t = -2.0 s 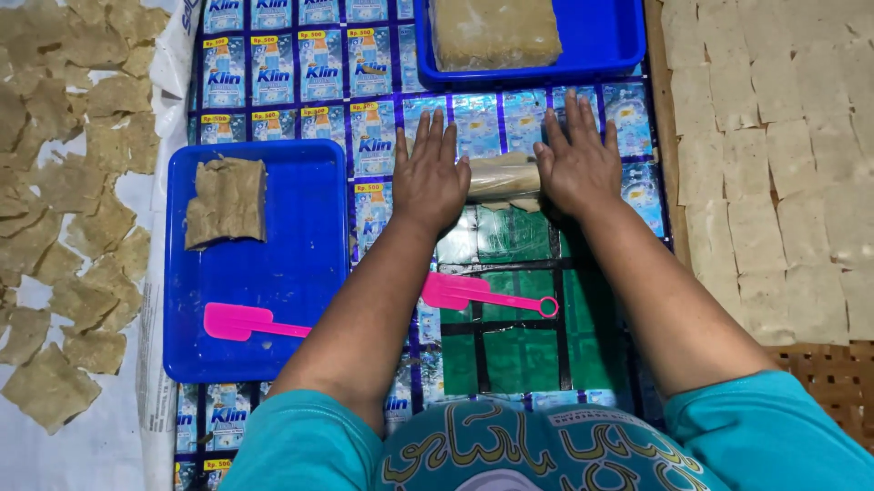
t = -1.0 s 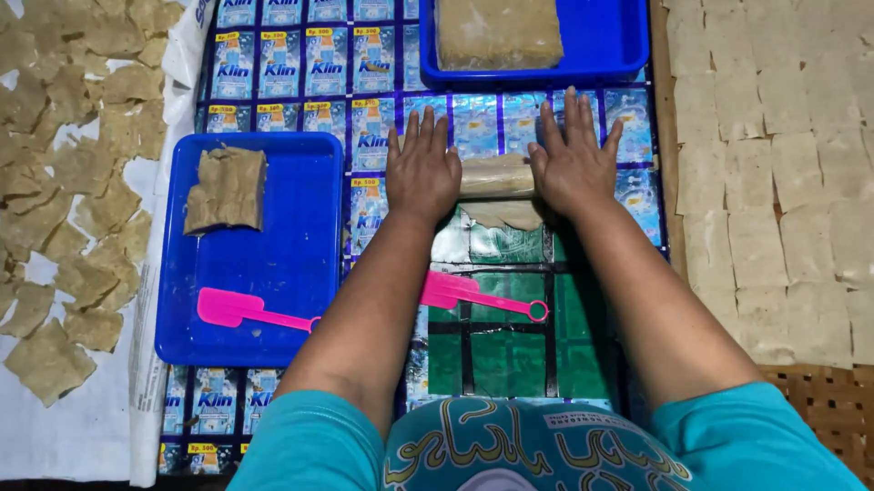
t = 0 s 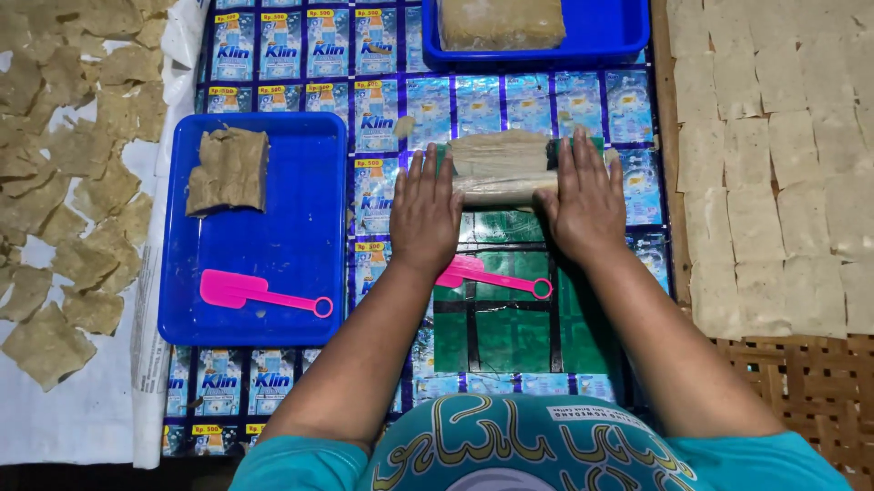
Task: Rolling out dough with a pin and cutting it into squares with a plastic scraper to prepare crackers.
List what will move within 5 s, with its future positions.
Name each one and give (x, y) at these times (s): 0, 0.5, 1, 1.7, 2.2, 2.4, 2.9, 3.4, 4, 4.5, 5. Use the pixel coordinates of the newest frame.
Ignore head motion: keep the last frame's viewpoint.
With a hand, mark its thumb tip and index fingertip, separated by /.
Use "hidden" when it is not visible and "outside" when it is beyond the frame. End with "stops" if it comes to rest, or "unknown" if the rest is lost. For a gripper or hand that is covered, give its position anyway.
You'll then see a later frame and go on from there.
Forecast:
wooden rolling pin: (504, 190) (509, 206) (505, 166) (509, 190) (509, 199) (504, 177) (499, 158) (513, 206) (396, 161) stops
pink plastic scraper: (485, 277) (485, 277) (485, 277) (485, 277) (485, 277) (485, 277) (485, 277) (485, 277) (486, 315) (631, 212) (599, 207)
left hand: (460, 195)/(448, 157) (464, 227)/(451, 187) (461, 134)/(442, 99) (466, 199)/(455, 162) (472, 232)/(454, 187) (469, 176)/(451, 136) (457, 124)/(435, 82) (466, 234)/(454, 204) (405, 231)/(395, 202) stops
right hand: (539, 190)/(563, 140) (540, 234)/(573, 182) (543, 125)/(569, 89) (543, 191)/(569, 142) (536, 222)/(573, 170) (537, 164)/(570, 119) (532, 108)/(556, 70) (508, 263)/(527, 209) (501, 308)/(482, 289) (615, 212)/(613, 209) (588, 207)/(589, 203)

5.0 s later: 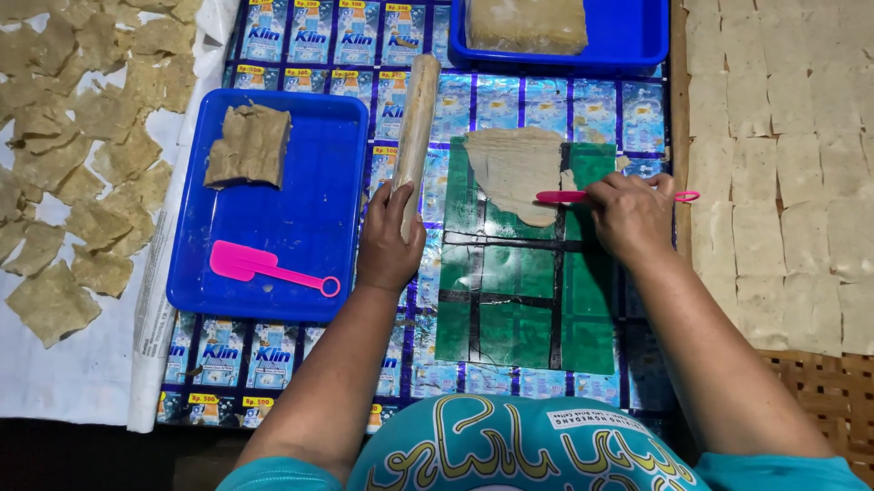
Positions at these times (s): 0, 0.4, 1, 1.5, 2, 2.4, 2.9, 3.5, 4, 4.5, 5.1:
pink plastic scraper: (608, 198) (570, 189) (619, 148) (602, 138) (544, 134) (586, 160) (579, 185) (576, 210) (565, 246) (568, 217) (510, 238)
right hand: (593, 205)/(594, 201) (553, 201)/(554, 195) (607, 155)/(604, 152) (595, 150)/(592, 142) (536, 153)/(533, 145) (585, 172)/(587, 163) (573, 198)/(574, 190) (576, 222)/(570, 216) (563, 263)/(573, 260) (567, 227)/(560, 220) (510, 243)/(520, 241)

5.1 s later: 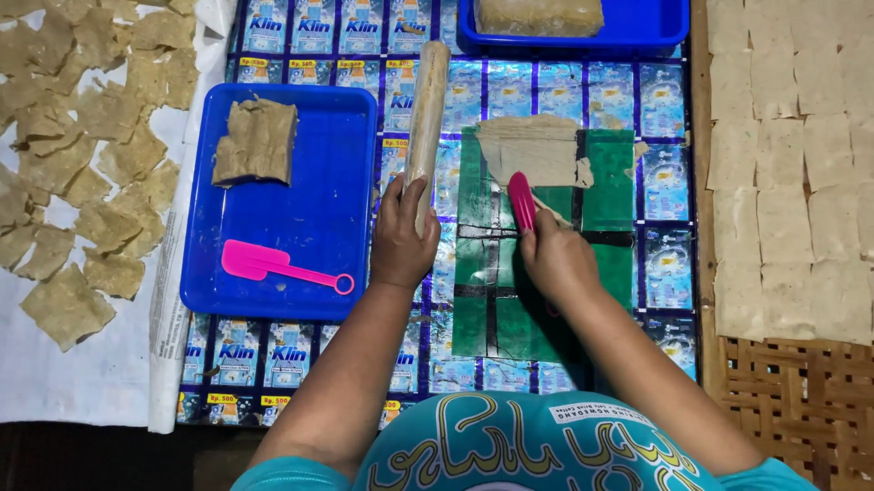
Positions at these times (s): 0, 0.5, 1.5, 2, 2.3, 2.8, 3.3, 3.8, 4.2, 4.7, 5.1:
pink plastic scraper: (531, 233) (510, 229) (597, 223) (585, 220) (587, 190) (580, 243) (577, 174) (576, 172) (601, 172) (634, 174) (633, 181)
thin curved dough scrap: (550, 211) (550, 211) (550, 211) (550, 211) (550, 211) (528, 220) (506, 258) stops
right hand: (527, 234)/(537, 232) (506, 225)/(516, 224) (595, 219)/(605, 222) (581, 217)/(590, 219) (582, 184)/(592, 185) (576, 249)/(577, 246) (572, 175)/(571, 177) (564, 172)/(570, 178) (586, 176)/(593, 176) (630, 180)/(624, 174) (624, 183)/(627, 180)

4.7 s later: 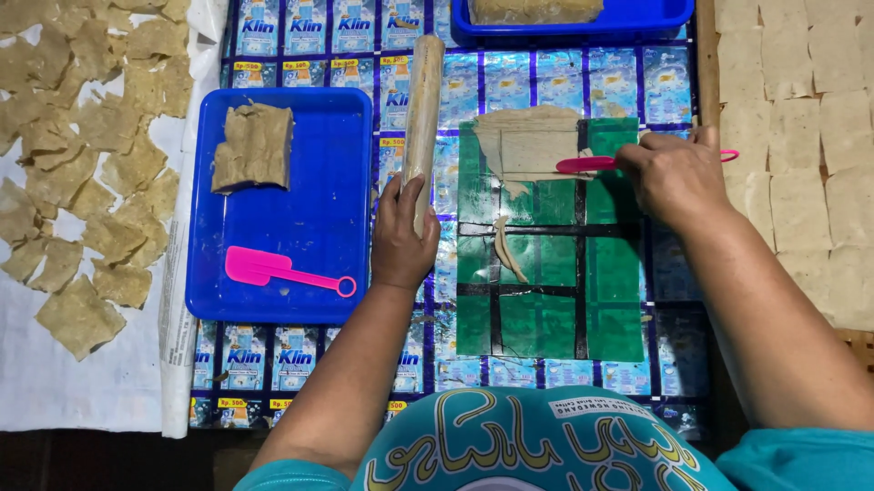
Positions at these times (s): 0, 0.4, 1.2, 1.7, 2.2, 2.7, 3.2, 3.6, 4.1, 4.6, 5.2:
wooden rolling pin: (421, 131) (420, 131) (421, 130) (420, 132) (420, 131) (418, 131) (421, 132) (419, 132) (420, 131) (416, 149) (416, 149)
pink plastic scraper: (638, 161) (638, 168) (602, 194) (597, 194) (561, 227) (632, 225) (625, 163) (559, 244) (634, 215) (620, 176) (615, 202)
thin flattened dough piece: (538, 151) (538, 151) (538, 151) (538, 151) (538, 151) (538, 151) (538, 151) (538, 151) (538, 151) (544, 145) (477, 134)
small ragged dough scrap: hidden hidden (550, 190) (534, 189) (516, 213) stops
left hand: (428, 214)/(418, 178) (426, 214)/(418, 178) (428, 211)/(423, 179) (429, 211)/(422, 182) (430, 211)/(423, 182) (429, 210)/(422, 179) (429, 211)/(423, 181) (424, 207)/(422, 178) (448, 199)/(443, 164) (559, 179)/(555, 147) (460, 128)/(464, 128)
right hand: (634, 167)/(628, 162) (629, 171)/(632, 168) (596, 203)/(594, 195) (593, 198)/(592, 197) (557, 235)/(559, 229) (634, 241)/(618, 211) (628, 193)/(620, 150) (563, 263)/(548, 235) (633, 219)/(604, 205) (614, 174)/(612, 179) (594, 214)/(591, 185)

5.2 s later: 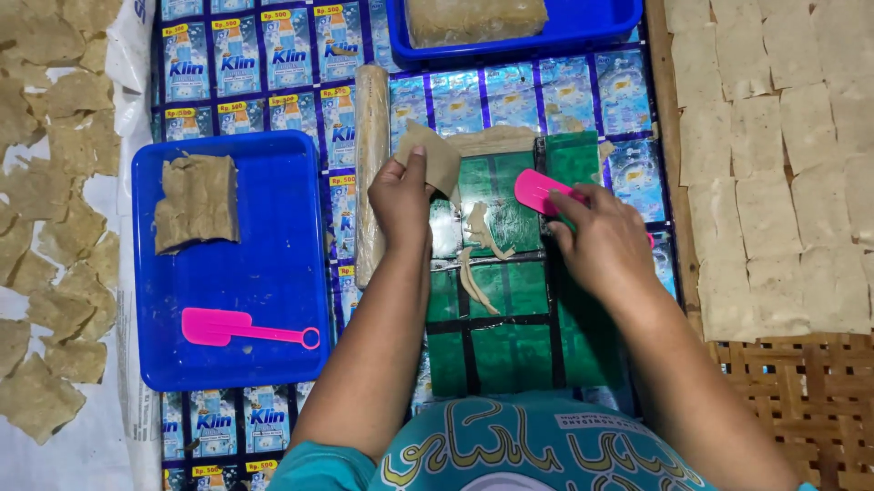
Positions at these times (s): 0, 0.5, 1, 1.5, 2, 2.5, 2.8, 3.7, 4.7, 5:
pink plastic scraper: (576, 210) (586, 203) (586, 203) (586, 203) (586, 203) (586, 203) (586, 203) (585, 193) (616, 118) (542, 118)
thin flattened dough piece: (430, 158) (530, 216) (745, 318) outside outside outside outside outside hidden hidden
left hand: (412, 154)/(417, 153) (508, 199)/(511, 199) (709, 289)/(700, 297) (732, 358)/(734, 350) (734, 353)/(733, 347) (737, 355)/(734, 348) (739, 355)/(736, 349) (599, 359)/(607, 341) (522, 333)/(515, 293) (523, 333)/(513, 294)
right hand: (553, 229)/(548, 200) (618, 211)/(574, 208) (768, 327)/(772, 299) outside outside outside outside (647, 258)/(648, 219) (640, 127)/(631, 122) (563, 122)/(559, 117)

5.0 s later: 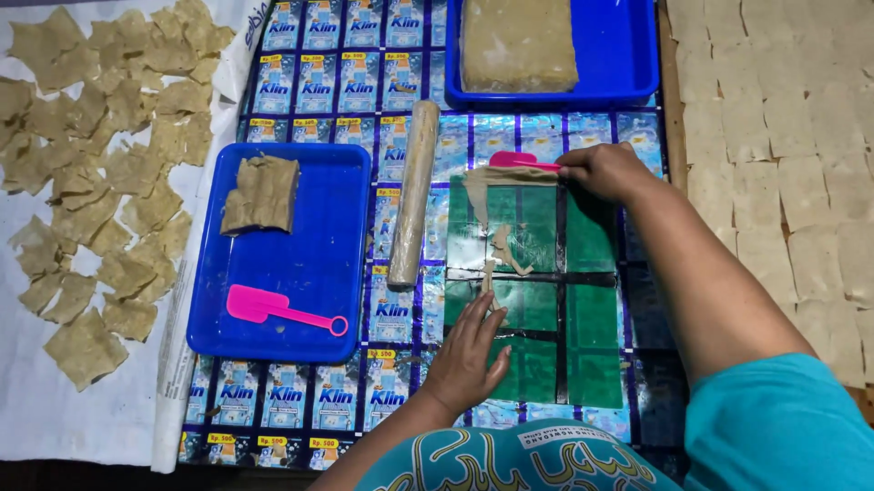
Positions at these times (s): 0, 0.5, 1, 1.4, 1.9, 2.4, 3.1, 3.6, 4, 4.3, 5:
pink plastic scraper: (549, 168) (536, 192) (565, 215) (454, 213) (349, 184) (350, 184) (366, 192) (378, 207) (421, 223) (371, 231) (361, 264)
long dough trimming: (508, 176) (500, 201) (510, 213) stops
thick chunk of dough: (258, 209) (258, 209) (258, 209) (258, 209) (258, 209) (258, 209) (258, 209) (258, 209) (258, 209) (285, 218) (268, 240)
left hand: (507, 348)/(501, 311) (500, 346)/(498, 308) (494, 351)/(501, 319) (293, 252)/(293, 230) (290, 263)/(295, 220) (294, 257)/(296, 219) (293, 251)/(294, 220) (286, 247)/(285, 219) (285, 249)/(285, 220) (282, 254)/(280, 217) (272, 264)/(284, 231)
right hand: (565, 171)/(562, 167) (550, 201)/(539, 187) (562, 233)/(566, 220) (447, 223)/(448, 218) (330, 179)/(339, 188) (329, 182)/(341, 186) (344, 184)/(362, 196) (360, 204)/(362, 207) (395, 222)/(413, 228) (361, 231)/(367, 232) (343, 262)/(351, 280)

